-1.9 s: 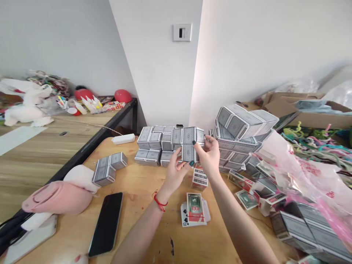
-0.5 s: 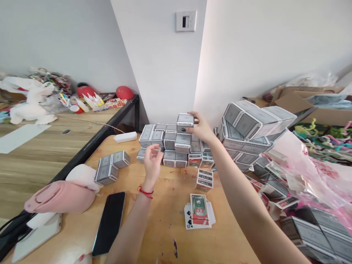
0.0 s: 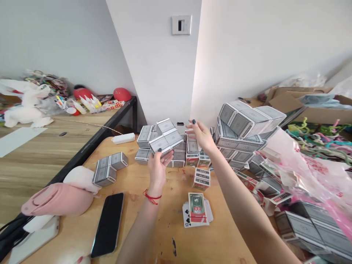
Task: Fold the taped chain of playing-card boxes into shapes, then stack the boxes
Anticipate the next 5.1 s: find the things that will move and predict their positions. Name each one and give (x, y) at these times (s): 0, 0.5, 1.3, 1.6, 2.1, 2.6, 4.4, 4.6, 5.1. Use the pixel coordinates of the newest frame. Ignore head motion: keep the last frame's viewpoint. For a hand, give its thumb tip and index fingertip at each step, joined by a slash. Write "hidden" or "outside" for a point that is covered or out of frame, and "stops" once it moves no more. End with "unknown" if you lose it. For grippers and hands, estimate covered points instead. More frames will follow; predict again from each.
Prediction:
L-shaped block of grey taped card boxes: (166, 138) (176, 147) (182, 159) (183, 133) (199, 130) (185, 128) (171, 140) (172, 140) (176, 139)
L-shaped block of grey taped card boxes: (145, 135) (145, 135) (145, 135) (145, 135) (147, 135) (152, 139) (153, 141) (154, 142) (162, 141)
left hand: (162, 152)/(160, 149) (180, 166)/(178, 161) (162, 150)/(164, 146) (150, 159)/(152, 158) (177, 130)/(176, 124) (156, 130)/(145, 125) (155, 130)/(149, 126) (155, 130)/(150, 127) (161, 130)/(157, 129)
right hand: (192, 122)/(188, 123) (183, 150)/(192, 138) (194, 158)/(196, 147) (187, 134)/(193, 123) (203, 132)/(213, 120) (189, 128)/(199, 119) (165, 137)/(165, 131) (167, 133)/(167, 129) (175, 133)/(176, 131)

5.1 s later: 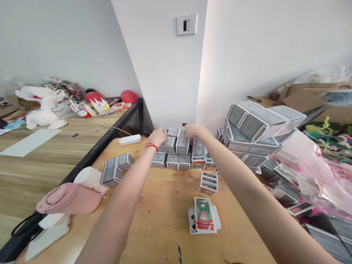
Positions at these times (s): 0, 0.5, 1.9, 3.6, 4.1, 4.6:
L-shaped block of grey taped card boxes: (115, 169) (115, 169) (120, 167) hidden hidden (148, 141)
left hand: (166, 131)/(162, 130) (165, 132)/(160, 129) (138, 146)/(138, 140) unknown
right hand: (181, 135)/(182, 132) (191, 146)/(189, 134) (220, 200)/(214, 202) (234, 219)/(229, 215) (229, 217)/(224, 215) (227, 218)/(222, 215)

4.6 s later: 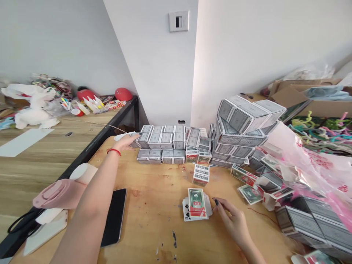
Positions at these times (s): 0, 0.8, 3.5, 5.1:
right hand: (217, 205)/(213, 203) (219, 204)/(215, 201) (217, 203)/(213, 202) (142, 152)/(140, 148)

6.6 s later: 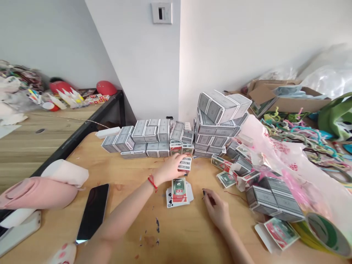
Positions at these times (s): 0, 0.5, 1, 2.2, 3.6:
large block of grey taped card boxes: (272, 200) (272, 200) (268, 195) (176, 185) (150, 144)
left hand: (185, 174)/(189, 157) (181, 174)/(180, 155) (170, 178)/(168, 164) unknown
right hand: (207, 195)/(204, 192) (214, 193)/(210, 189) (249, 194)/(252, 183) (193, 198)/(196, 174) (156, 145)/(152, 130)

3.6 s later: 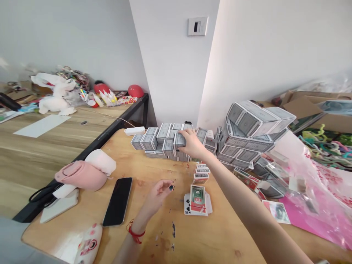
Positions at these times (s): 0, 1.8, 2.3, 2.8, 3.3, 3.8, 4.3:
stepped block of grey taped card boxes: (267, 180) (275, 169) (292, 178) (279, 186) (152, 150) (162, 135) (159, 136)
left hand: (173, 188)/(173, 184) (186, 196)/(187, 193) (191, 198)/(193, 195) (214, 210)/(213, 198) (153, 160)/(136, 146) (159, 136)/(155, 124) (154, 135)/(150, 125)
right hand: (180, 148)/(178, 133) (258, 175)/(294, 180) (309, 184)/(317, 186) (312, 196)/(308, 190) (199, 179)/(196, 178) (208, 176)/(204, 179) (208, 175)/(204, 178)

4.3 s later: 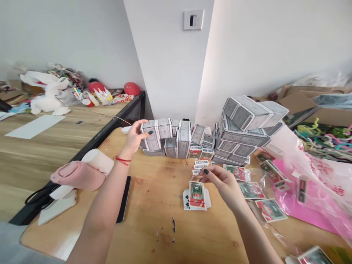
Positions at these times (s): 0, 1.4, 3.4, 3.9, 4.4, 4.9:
stepped block of grey taped card boxes: (156, 133) (162, 138) (145, 125) (135, 131) (146, 129) (132, 125)
left hand: (151, 133)/(147, 122) (155, 141)/(154, 128) (138, 116)/(136, 118) (143, 122)/(144, 118) (155, 115)/(156, 113) (132, 112)/(135, 112)
right hand: (206, 170)/(203, 174) (190, 151)/(189, 135) (203, 162)/(200, 159) stops

